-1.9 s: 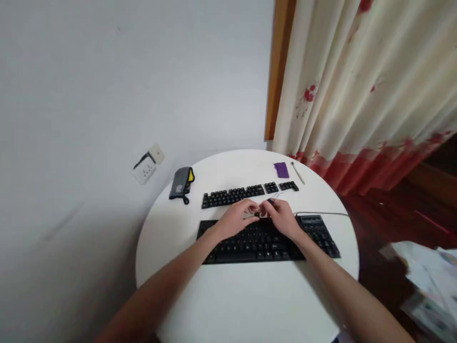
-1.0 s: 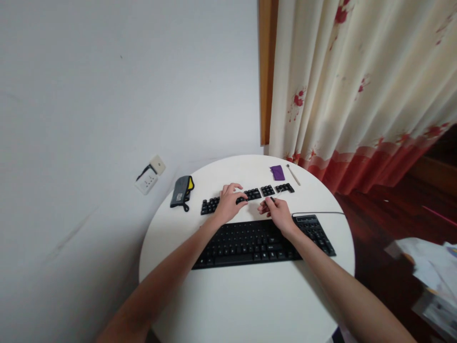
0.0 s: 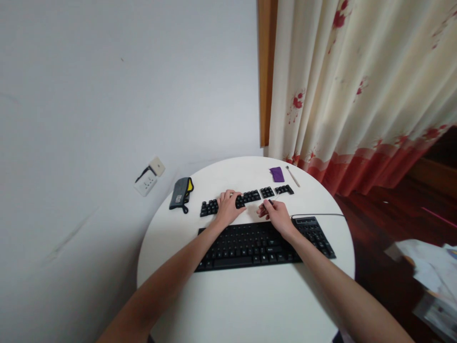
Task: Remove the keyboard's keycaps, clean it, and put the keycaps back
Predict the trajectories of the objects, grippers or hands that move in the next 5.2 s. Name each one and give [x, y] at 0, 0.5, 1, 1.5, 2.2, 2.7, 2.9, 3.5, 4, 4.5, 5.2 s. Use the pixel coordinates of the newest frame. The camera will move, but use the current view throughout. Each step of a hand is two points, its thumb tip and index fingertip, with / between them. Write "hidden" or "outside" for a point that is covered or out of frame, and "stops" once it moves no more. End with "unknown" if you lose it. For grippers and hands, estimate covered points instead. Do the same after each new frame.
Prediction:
wire keycap puller: [270, 202] [266, 208] [262, 228] [264, 210] [263, 209] [262, 211] [258, 213] [272, 203] [273, 202] [273, 199] [265, 225]
black keycap: hidden hidden hidden [255, 221] [255, 219] [251, 219] [248, 217] [243, 203] stops
left hand: [244, 208]/[242, 195] [244, 205]/[242, 196] [251, 224]/[253, 228] [253, 223]/[256, 222] [254, 227]/[259, 224] [252, 223]/[255, 219] [249, 219]/[253, 216] [251, 207]/[251, 206] [248, 208]/[248, 202] [247, 207]/[246, 196] [256, 224]/[259, 228]
right hand: [263, 199]/[260, 208] [258, 208]/[257, 219] [256, 238]/[266, 246] [256, 212]/[257, 224] [256, 209]/[255, 218] [256, 209]/[254, 218] [252, 216]/[249, 218] [266, 205]/[263, 206] [267, 202]/[265, 204] [267, 197]/[261, 202] [259, 234]/[265, 238]

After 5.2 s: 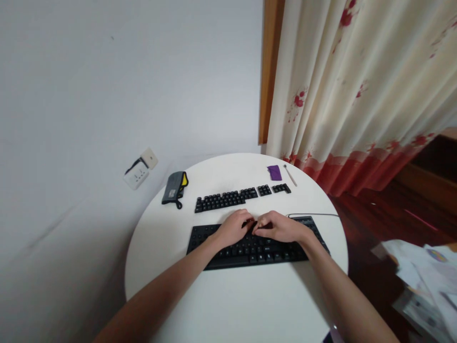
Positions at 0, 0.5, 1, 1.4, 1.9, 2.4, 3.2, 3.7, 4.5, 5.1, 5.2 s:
wire keycap puller: [263, 224] [261, 223] [261, 222] [264, 206] [262, 206] [260, 207] [275, 196] [273, 197] [275, 197] [293, 218] [294, 218]
black keycap: hidden hidden hidden [254, 216] [252, 217] [254, 219] [247, 201] stops
left hand: [253, 223]/[256, 226] [252, 223]/[255, 226] [252, 223]/[254, 226] [255, 219]/[255, 214] [254, 221]/[255, 215] [254, 221]/[257, 217] [252, 204]/[253, 202] [250, 205]/[251, 192] [253, 214]/[256, 212] [277, 249]/[277, 240] [276, 248]/[277, 241]
right hand: [257, 233]/[262, 237] [257, 232]/[264, 240] [257, 231]/[265, 239] [258, 208]/[258, 217] [255, 207]/[254, 217] [254, 209]/[256, 218] [267, 195]/[264, 205] [266, 196]/[263, 205] [269, 197]/[266, 200] [287, 216]/[289, 228] [288, 216]/[290, 228]

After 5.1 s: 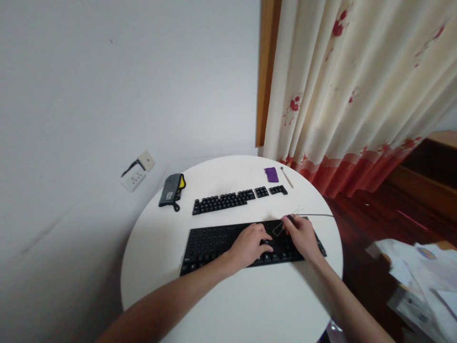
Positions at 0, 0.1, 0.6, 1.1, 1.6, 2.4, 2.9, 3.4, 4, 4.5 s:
wire keycap puller: [289, 219] [290, 219] [291, 220] [290, 220] [290, 220] [292, 219] [304, 217] [317, 219] [306, 224] [311, 213]
wide black keycap: [266, 242] [266, 241] [265, 231] [253, 201] stops
left hand: [274, 250]/[274, 241] [273, 248]/[274, 242] [268, 231]/[269, 230] [257, 204]/[255, 202] [255, 203]/[254, 201] [237, 193]/[238, 195] [237, 223]/[239, 228] stops
right hand: [284, 217]/[286, 229] [284, 217]/[286, 229] [285, 217]/[287, 228] [285, 217]/[287, 229] [285, 218]/[287, 229] [287, 217]/[288, 229] [301, 214]/[297, 221] [313, 220]/[309, 223] [300, 228]/[300, 233] [306, 210]/[305, 220]

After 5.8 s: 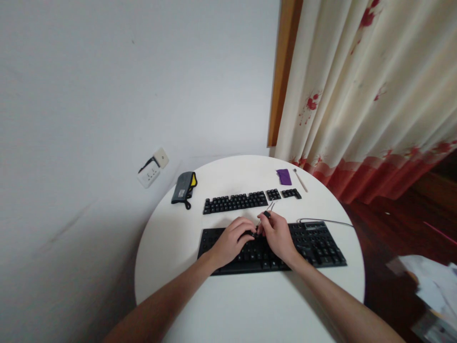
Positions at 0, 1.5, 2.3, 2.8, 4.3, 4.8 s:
wire keycap puller: [266, 215] [298, 198] [295, 196] [301, 194] [344, 232] [276, 217]
black keycap: [256, 234] [290, 204] [288, 199] stops
black keycap: hidden hidden hidden hidden [330, 245] [259, 226]
left hand: [253, 235]/[257, 233] [243, 221]/[247, 229] [245, 223]/[249, 232] [244, 224]/[248, 233] [246, 224]/[249, 234] [251, 232]/[251, 221]
right hand: [261, 214]/[261, 224] [295, 208]/[292, 201] [291, 202]/[293, 200] [293, 195]/[295, 196] [334, 228]/[330, 238] [268, 215]/[265, 221]

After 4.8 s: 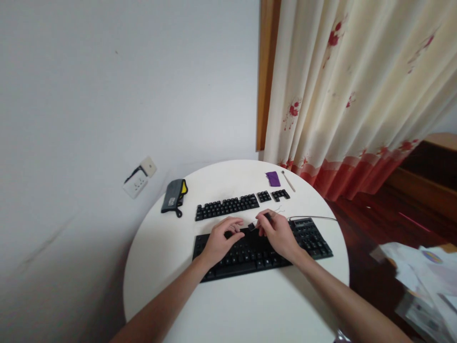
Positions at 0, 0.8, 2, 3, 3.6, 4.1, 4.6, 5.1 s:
wire keycap puller: [266, 217] [256, 226] [291, 201] [288, 197] [284, 196] [285, 197] [331, 202] [325, 229]
black keycap: [251, 227] [245, 229] [285, 204] [283, 199] stops
left hand: [244, 234]/[244, 223] [244, 234]/[247, 230] [239, 227]/[244, 236] stops
right hand: [259, 215]/[257, 222] [252, 222]/[246, 226] [289, 207]/[288, 203] [286, 199]/[286, 200] [281, 203]/[284, 201] [280, 202]/[284, 201] [325, 201]/[317, 208] [317, 226]/[315, 232]

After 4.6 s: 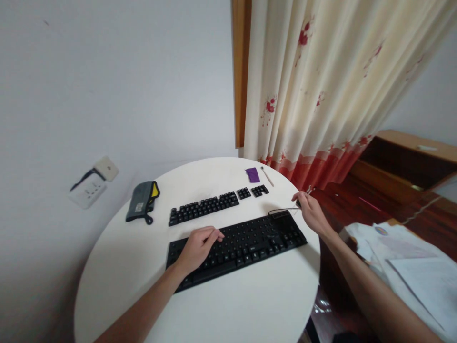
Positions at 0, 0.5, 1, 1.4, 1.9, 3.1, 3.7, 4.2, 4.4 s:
wire keycap puller: [305, 195] [300, 220] [309, 215] [257, 216] [236, 221] [276, 199] [275, 195] stops
black keycap: hidden hidden [297, 227] [242, 225] [221, 229] [270, 203] [267, 198] [266, 196] [265, 195]
left hand: [220, 230]/[223, 241] [220, 230]/[223, 240] [220, 230]/[224, 240] [225, 236]/[224, 223] [221, 233]/[223, 227] [214, 227]/[220, 237] stops
right hand: [300, 194]/[293, 202] [293, 219]/[292, 224] [299, 213]/[298, 221] [249, 211]/[246, 219] [228, 218]/[222, 225] [272, 203]/[271, 202] [270, 200]/[274, 200] stops

